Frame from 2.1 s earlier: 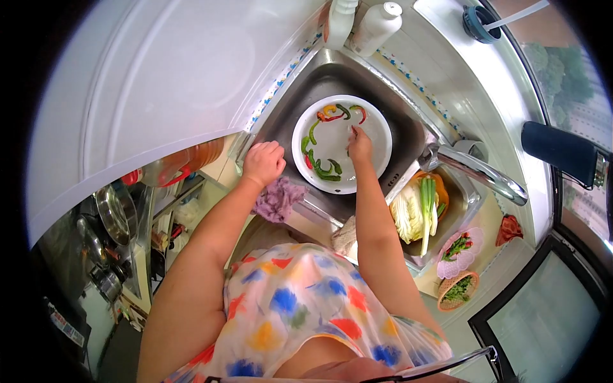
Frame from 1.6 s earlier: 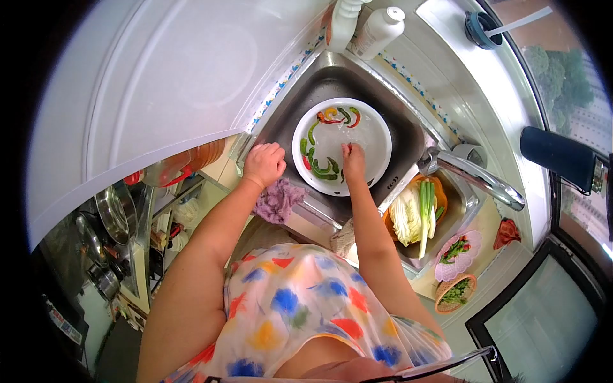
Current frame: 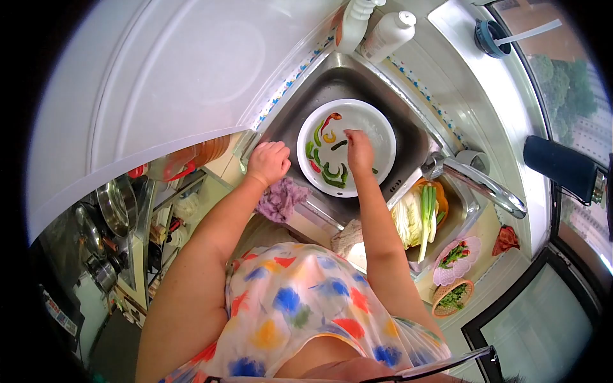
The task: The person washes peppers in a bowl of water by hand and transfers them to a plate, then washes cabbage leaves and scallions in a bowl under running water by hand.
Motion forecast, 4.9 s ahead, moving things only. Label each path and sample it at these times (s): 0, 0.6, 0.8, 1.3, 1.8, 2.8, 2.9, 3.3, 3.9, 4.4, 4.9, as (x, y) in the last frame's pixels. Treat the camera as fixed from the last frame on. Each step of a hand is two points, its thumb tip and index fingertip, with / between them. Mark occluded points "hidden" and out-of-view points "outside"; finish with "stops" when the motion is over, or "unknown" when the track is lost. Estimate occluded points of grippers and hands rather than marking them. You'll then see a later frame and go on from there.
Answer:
handful of red and green chili peppers: (347, 142) (335, 151) (335, 152) (340, 149) (365, 145) (358, 142) (356, 146) (357, 150) (369, 161) (392, 207) (438, 282)
right hand: (349, 140)/(347, 133) (330, 152)/(331, 147) (332, 149)/(335, 151) (332, 150)/(334, 149) (357, 141)/(363, 138) (351, 140)/(355, 137) (352, 140)/(355, 138) (352, 145)/(355, 140) (366, 170)/(366, 160) (401, 212)/(406, 207) (451, 288)/(449, 288)

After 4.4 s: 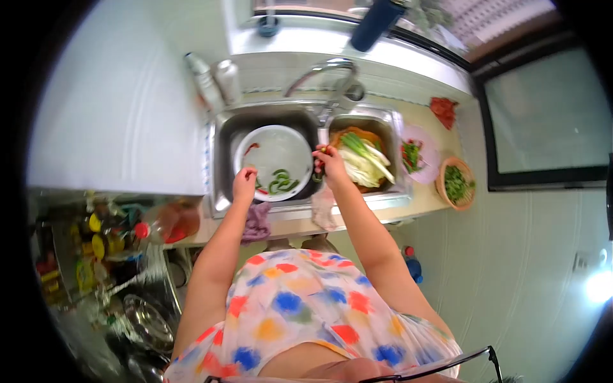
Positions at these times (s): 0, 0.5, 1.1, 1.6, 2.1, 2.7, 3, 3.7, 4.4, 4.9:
handful of red and green chili peppers: (321, 161) (423, 180) (414, 157) stops
handful of mostly green chili peppers: hidden (276, 182) (276, 182) (276, 182) (276, 182) (275, 178) (278, 165) (285, 170) (275, 187) (279, 163)
left hand: (253, 174)/(254, 173) (329, 175)/(332, 174) (327, 177)/(330, 175) (246, 180)/(245, 178) (238, 191)/(237, 191) stops
right hand: (319, 152)/(319, 147) (432, 171)/(432, 172) (445, 157)/(431, 150) (353, 154)/(354, 166) (264, 159)/(266, 157) (278, 175)/(271, 171) (276, 167)/(275, 165) (279, 166)/(282, 166) (281, 193)/(277, 191) (279, 171)/(282, 171)

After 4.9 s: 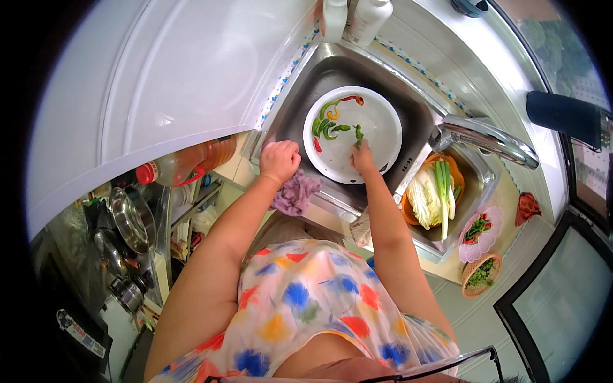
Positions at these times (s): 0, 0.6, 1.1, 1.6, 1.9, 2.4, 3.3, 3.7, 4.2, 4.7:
handful of mostly green chili peppers: (359, 139) (359, 144) (317, 144) (344, 140) (346, 141) (351, 142) (353, 137) (330, 127) (353, 137) (356, 138)
right hand: (353, 146)/(355, 147) (353, 138)/(352, 147) (312, 147)/(319, 147) (337, 140)/(341, 141) (339, 136)/(344, 142) (344, 141)/(346, 139) (347, 133)/(347, 140) (319, 124)/(323, 126) (345, 136)/(348, 134) (347, 134)/(349, 135)

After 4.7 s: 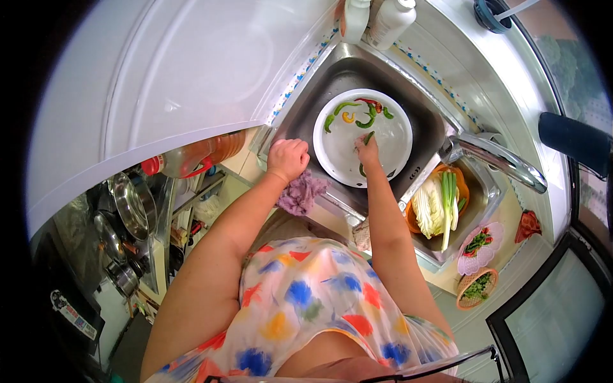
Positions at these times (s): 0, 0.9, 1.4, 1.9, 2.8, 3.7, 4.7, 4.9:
handful of mostly green chili peppers: (366, 142) (393, 141) (367, 149) (381, 139) (369, 163) (466, 270) (473, 248) (473, 248)
right hand: (357, 136)/(359, 138) (385, 135)/(383, 135) (368, 152)/(367, 149) (372, 138)/(379, 136) (377, 177)/(376, 160) (475, 276)/(476, 275) (426, 202)/(416, 200) (403, 188)/(394, 187)

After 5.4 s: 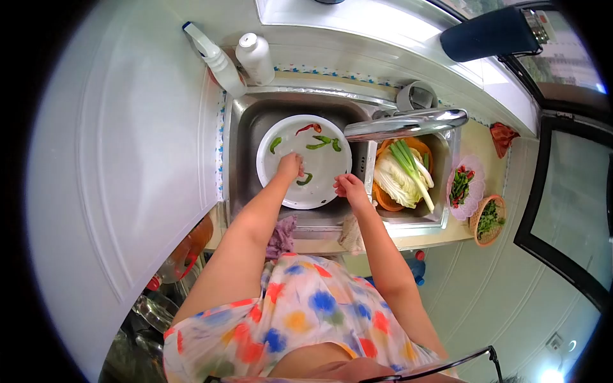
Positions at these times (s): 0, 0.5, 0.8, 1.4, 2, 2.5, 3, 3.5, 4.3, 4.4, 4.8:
handful of green, red and yellow chili peppers: (300, 163) (303, 166) (305, 171) (301, 187) (308, 188) (304, 172) (319, 166) (319, 169) (310, 165) (308, 166) (321, 160)
left hand: (301, 158)/(302, 160) (290, 164)/(291, 168) (291, 164)/(292, 170) (296, 195)/(296, 191) (297, 177)/(293, 177) (302, 161)/(295, 168) (311, 163)/(311, 157) (300, 165)/(299, 171) (299, 159)/(297, 170) (301, 156)/(302, 164) (297, 153)/(294, 157)
right hand: (341, 177)/(337, 179) (312, 158)/(313, 151) (310, 165)/(316, 168) (307, 187)/(302, 183) (318, 196)/(318, 191) (305, 183)/(312, 179) (318, 176)/(318, 168) (314, 166)/(318, 166) (307, 160)/(311, 168) (302, 159)/(304, 166) (315, 153)/(322, 157)

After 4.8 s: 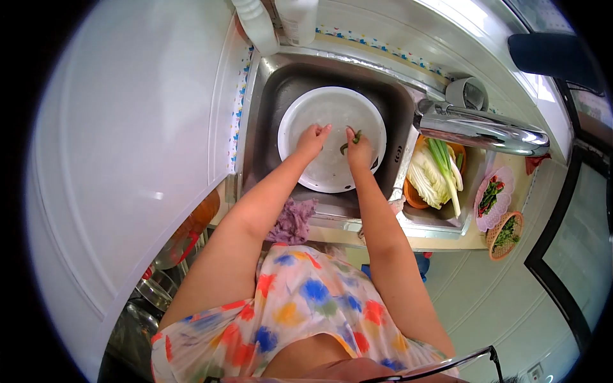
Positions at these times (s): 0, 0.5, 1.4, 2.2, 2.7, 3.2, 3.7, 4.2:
handful of green, red and yellow chili peppers: (350, 140) (332, 142) (346, 165) (484, 215) (489, 201) stops
purple cleaning cloth: (294, 221) (294, 221) (294, 221) (294, 221) (294, 221) (291, 224) (270, 212) (268, 221)
left hand: (326, 129)/(322, 133) (328, 144)/(325, 144) (341, 143)/(355, 137) (461, 203)/(455, 189) (424, 202)/(421, 194) (322, 240)/(309, 233) (260, 216)/(264, 214) (271, 224)/(270, 212)
right hand: (347, 133)/(353, 138) (333, 142)/(340, 147) (353, 157)/(347, 154) (497, 227)/(500, 223) (515, 230)/(514, 219) (423, 211)/(423, 202) (357, 176)/(369, 168) (359, 170)/(360, 171)

